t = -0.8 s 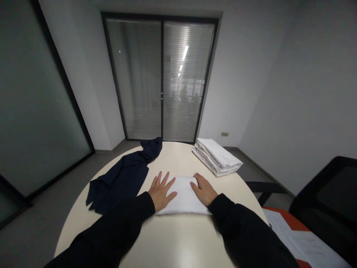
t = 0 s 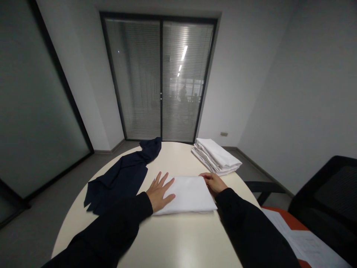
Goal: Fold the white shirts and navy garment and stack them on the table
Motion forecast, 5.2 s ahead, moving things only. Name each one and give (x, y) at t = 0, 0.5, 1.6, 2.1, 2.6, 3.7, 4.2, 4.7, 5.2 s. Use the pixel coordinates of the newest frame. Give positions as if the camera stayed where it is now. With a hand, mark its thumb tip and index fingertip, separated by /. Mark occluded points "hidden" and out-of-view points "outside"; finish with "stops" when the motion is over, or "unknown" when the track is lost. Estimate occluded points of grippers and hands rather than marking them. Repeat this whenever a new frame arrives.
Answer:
folded white shirt: (186, 196) (184, 195) (192, 163) (207, 151) (215, 145) (219, 149) stops
navy buttoned garment: (120, 178) (120, 178) (120, 178) (120, 178) (120, 178) (119, 176) (155, 187) (171, 203) (168, 206)
left hand: (174, 196)/(173, 180) (176, 199)/(173, 179) (162, 178)/(156, 172) (164, 182)/(158, 174) (164, 182)/(158, 174) (140, 177)/(139, 172) (182, 217)/(183, 212) (174, 181)/(171, 166) (158, 176)/(158, 178)
right hand: (200, 180)/(197, 179) (195, 191)/(199, 172) (205, 165)/(206, 157) unknown

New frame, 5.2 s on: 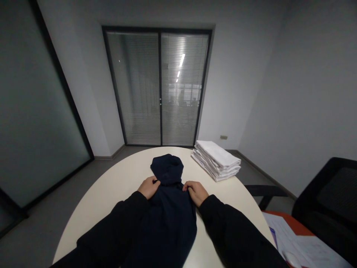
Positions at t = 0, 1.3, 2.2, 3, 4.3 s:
navy buttoned garment: (169, 212) (158, 209) (167, 211) (166, 207) (165, 198)
left hand: (158, 182)/(158, 184) (130, 165)/(131, 171) (147, 178)/(142, 173) (151, 184)/(153, 180) (143, 181)/(142, 180)
right hand: (190, 190)/(183, 192) (191, 183)/(194, 189) (195, 179)/(197, 178) (184, 182)/(188, 179) (146, 224)/(150, 199)

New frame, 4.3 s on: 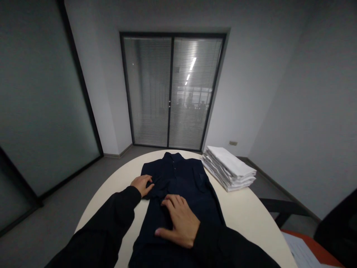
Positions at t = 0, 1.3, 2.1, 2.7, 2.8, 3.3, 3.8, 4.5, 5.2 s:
navy buttoned garment: (176, 205) (174, 213) (173, 210) (173, 210) (173, 210) (171, 203) stops
left hand: (152, 184)/(151, 183) (142, 179)/(143, 172) (144, 183)/(146, 180) (152, 176)/(153, 175) (150, 176)/(152, 176) (142, 178)/(145, 171) (134, 179)/(140, 172) (137, 185)/(140, 175) (143, 181)/(138, 171)
right hand: (159, 233)/(162, 205) outside outside/(170, 228) (189, 197)/(188, 190) (192, 186)/(194, 180) (190, 182)/(186, 171) (209, 180)/(205, 179) (187, 225)/(181, 198) (182, 206)/(182, 187)

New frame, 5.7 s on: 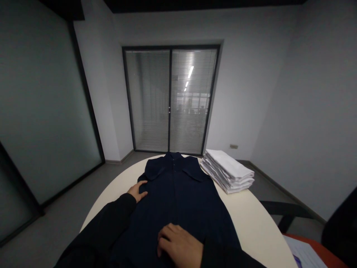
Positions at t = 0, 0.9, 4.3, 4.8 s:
navy buttoned garment: (176, 205) (177, 205) (178, 208) (184, 208)
left hand: (145, 192)/(147, 182) (145, 190)/(146, 185) (153, 173)/(152, 171) (170, 182)/(168, 176)
right hand: outside/(158, 257) (167, 251)/(165, 247) outside/(127, 267) unknown

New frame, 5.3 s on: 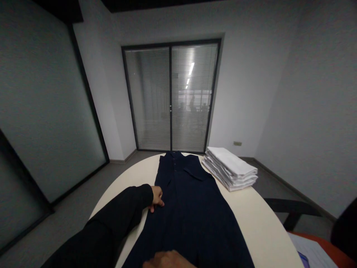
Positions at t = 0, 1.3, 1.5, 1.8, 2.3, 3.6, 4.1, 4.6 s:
navy buttoned garment: (187, 208) (185, 210) (185, 210) (188, 208) (183, 204) (184, 202) (179, 201) (178, 201)
left hand: (166, 207)/(159, 202) (173, 229)/(177, 199) (173, 228)/(177, 198) (180, 217)/(183, 194) (173, 231)/(181, 206) (190, 186)/(189, 175) (185, 178)/(184, 173) (186, 177)/(183, 170)
right hand: outside (192, 213)/(195, 212) (216, 193)/(223, 196) (217, 190)/(219, 194) (201, 188)/(202, 182) (201, 175)/(197, 167) (185, 187)/(187, 174) (187, 220)/(188, 208)

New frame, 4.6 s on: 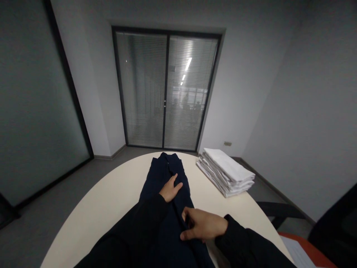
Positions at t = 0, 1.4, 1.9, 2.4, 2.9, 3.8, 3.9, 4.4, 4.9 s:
navy buttoned garment: (170, 208) (167, 218) (168, 218) (168, 214) (168, 214) (168, 214) (166, 207) stops
left hand: (182, 183)/(177, 174) (176, 215)/(180, 201) (168, 213)/(176, 216) (173, 216)/(171, 217) (171, 215)/(173, 201) (152, 172)/(152, 166) (153, 171)/(155, 166) (157, 166)/(158, 164) (155, 161)/(158, 161)
right hand: (183, 242)/(184, 223) outside outside (176, 244)/(172, 221) (175, 257)/(174, 219) (183, 175)/(185, 169) (182, 172)/(184, 166) (181, 174)/(178, 162) (188, 164)/(186, 158)

